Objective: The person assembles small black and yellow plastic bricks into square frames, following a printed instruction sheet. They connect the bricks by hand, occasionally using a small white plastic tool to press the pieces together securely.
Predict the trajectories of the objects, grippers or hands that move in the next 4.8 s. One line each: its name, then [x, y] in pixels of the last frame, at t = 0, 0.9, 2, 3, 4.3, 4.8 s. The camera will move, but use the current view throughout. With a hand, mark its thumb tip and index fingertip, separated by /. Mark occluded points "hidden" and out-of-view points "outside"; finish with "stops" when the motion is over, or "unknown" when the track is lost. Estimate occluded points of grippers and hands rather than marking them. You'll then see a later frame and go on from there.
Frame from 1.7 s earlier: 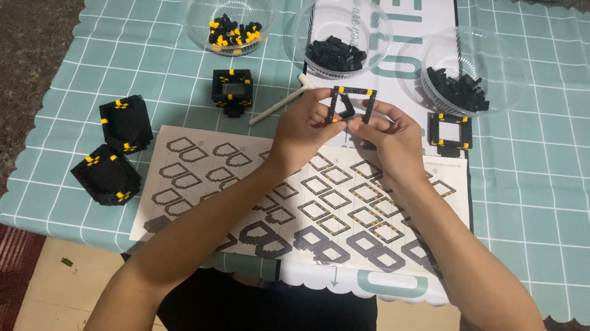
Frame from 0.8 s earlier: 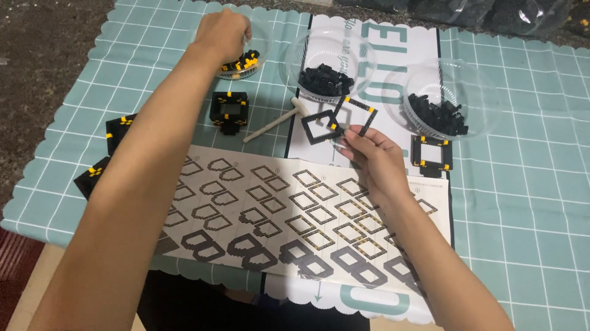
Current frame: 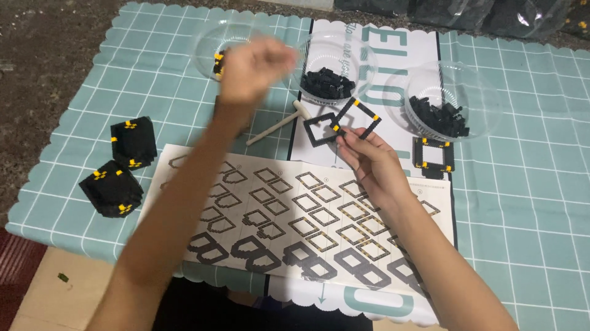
thin black square brick frame with four yellow bricks: [356, 120] [350, 128] stops
left hand: [296, 63]/[298, 56] [324, 136]/[313, 126] [325, 141]/[317, 127] [327, 141]/[319, 129] [328, 133]/[331, 131] [333, 143]/[330, 123]
right hand: [348, 140]/[355, 135] [338, 148]/[346, 136] [336, 153]/[341, 140] [338, 157]/[343, 143] [341, 150]/[345, 132] [341, 150]/[346, 131]

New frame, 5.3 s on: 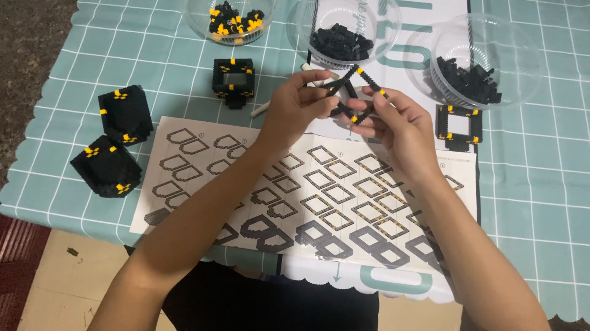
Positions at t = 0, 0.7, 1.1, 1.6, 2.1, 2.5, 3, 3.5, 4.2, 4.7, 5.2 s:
thin black square brick frame with four yellow bricks: [357, 95] [386, 101] [384, 108] stops
thick black square brick frame with two yellow bricks: [336, 95] [336, 97] [315, 103] [314, 101] [318, 100] [333, 104] [341, 110] [339, 120] [334, 105] [327, 98] [330, 96]
left hand: [335, 100]/[327, 77] [318, 112]/[331, 92] [321, 118]/[324, 102] [303, 118]/[315, 74] [316, 119]/[317, 85] [327, 112]/[330, 87] [326, 133]/[337, 89] [333, 131]/[353, 96] [334, 126]/[334, 87] [329, 117]/[327, 78] [332, 114]/[326, 78]
right hand: [375, 95]/[361, 90] [404, 89]/[397, 93] [410, 97]/[415, 90] [377, 108]/[372, 102] [373, 113]/[371, 107] [359, 119]/[362, 99] [360, 116]/[358, 105] [368, 119]/[360, 107] [365, 120]/[362, 104] [379, 124]/[366, 107] [385, 127]/[367, 113]

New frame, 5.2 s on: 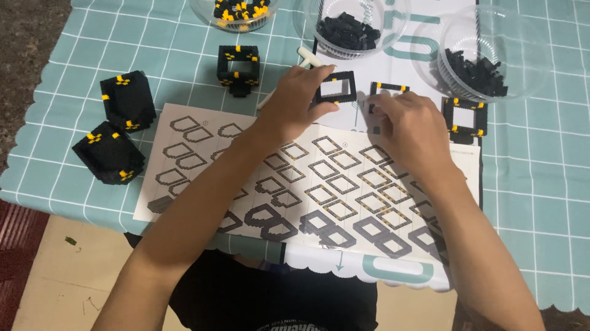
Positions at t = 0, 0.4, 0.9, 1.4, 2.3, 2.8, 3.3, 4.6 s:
thick black square brick frame with two yellow bricks: [336, 87] [336, 88] [346, 92] [353, 93] [357, 85] [344, 83] [337, 93] [338, 93]
left hand: [337, 105]/[332, 69] [336, 94]/[335, 68] [335, 89]/[338, 82] [337, 92]/[341, 90] [343, 103]/[345, 91] [331, 98]/[329, 92] [327, 107]/[330, 90] [332, 110]/[335, 68]
right hand: [391, 119]/[373, 104] [389, 117]/[372, 100] [369, 111]/[369, 89] [369, 104]/[369, 93] [366, 102]/[382, 77] [361, 117]/[380, 82] [367, 109]/[384, 80] [359, 107]/[365, 80]

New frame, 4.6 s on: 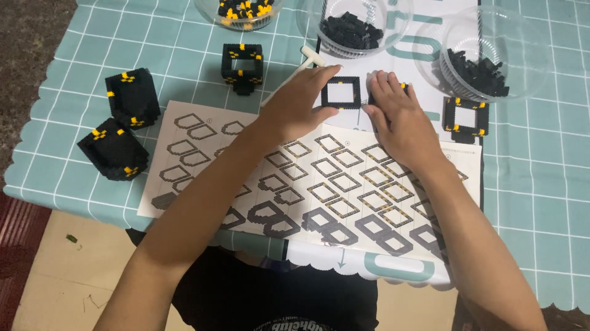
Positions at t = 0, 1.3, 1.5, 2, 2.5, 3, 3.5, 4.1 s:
thick black square brick frame with two yellow bricks: [341, 93] [341, 94] [343, 85] [366, 88] [366, 87] [364, 91] [363, 93] [374, 94]
left hand: [335, 109]/[338, 68] [335, 111]/[337, 69] [337, 103]/[339, 61] [361, 112]/[359, 86] [357, 115]/[360, 91] [355, 117]/[361, 97] [357, 119]/[364, 99] [355, 112]/[358, 106]
right hand: [362, 106]/[368, 80] [368, 104]/[375, 75] [371, 106]/[376, 73] [385, 92]/[376, 89] [380, 99]/[370, 99] [381, 101]/[369, 103] [377, 105]/[367, 104] [382, 96]/[371, 93]

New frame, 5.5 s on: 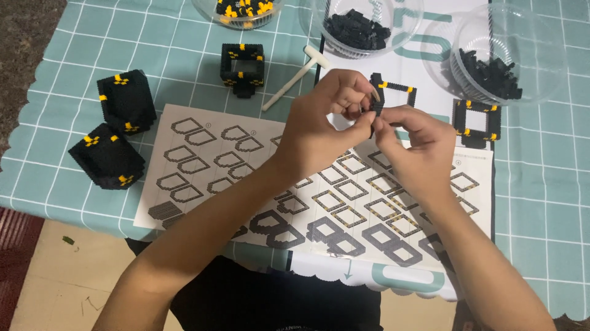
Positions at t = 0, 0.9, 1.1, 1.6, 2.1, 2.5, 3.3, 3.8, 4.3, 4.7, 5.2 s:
thick black square brick frame with two yellow bricks: [374, 103] [384, 85] [388, 84] [389, 87] [392, 89] [386, 87] [384, 88] [385, 92] [395, 85] [398, 93] [392, 93]
left hand: [367, 117]/[366, 89] [380, 115]/[383, 88] [377, 119]/[375, 93] [375, 119]/[370, 101] [378, 123]/[370, 124] [378, 121]/[365, 132] [379, 124]/[362, 139] [381, 132]/[369, 141] [384, 126]/[362, 135] [376, 120]/[358, 140] [381, 128]/[383, 115]
right hand: [378, 120]/[372, 118] [402, 113]/[389, 96] [406, 122]/[401, 97] [396, 126]/[397, 102] [393, 126]/[392, 104] [393, 130]/[392, 101] [394, 131]/[389, 104] [395, 135]/[395, 105] [402, 129]/[393, 107] [399, 119]/[395, 115] [400, 112]/[390, 112]

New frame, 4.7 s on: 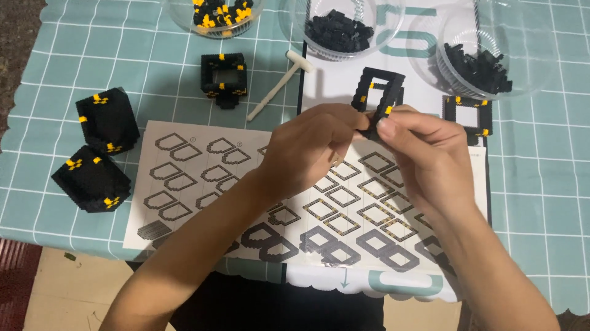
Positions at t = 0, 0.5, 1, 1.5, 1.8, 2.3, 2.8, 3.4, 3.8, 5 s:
thick black square brick frame with two yellow bricks: [377, 101] [372, 101] [369, 104] [376, 102] [380, 100] [379, 97] [382, 94] [393, 96] [393, 95] [382, 96]
left hand: [356, 131]/[338, 154] [363, 138]/[362, 126] [359, 134]/[350, 140] [356, 127]/[351, 119] [359, 134]/[350, 118] [369, 134]/[358, 120] [364, 133]/[358, 129] [368, 139]/[356, 142] [367, 137]/[355, 137] [355, 123]/[330, 117]

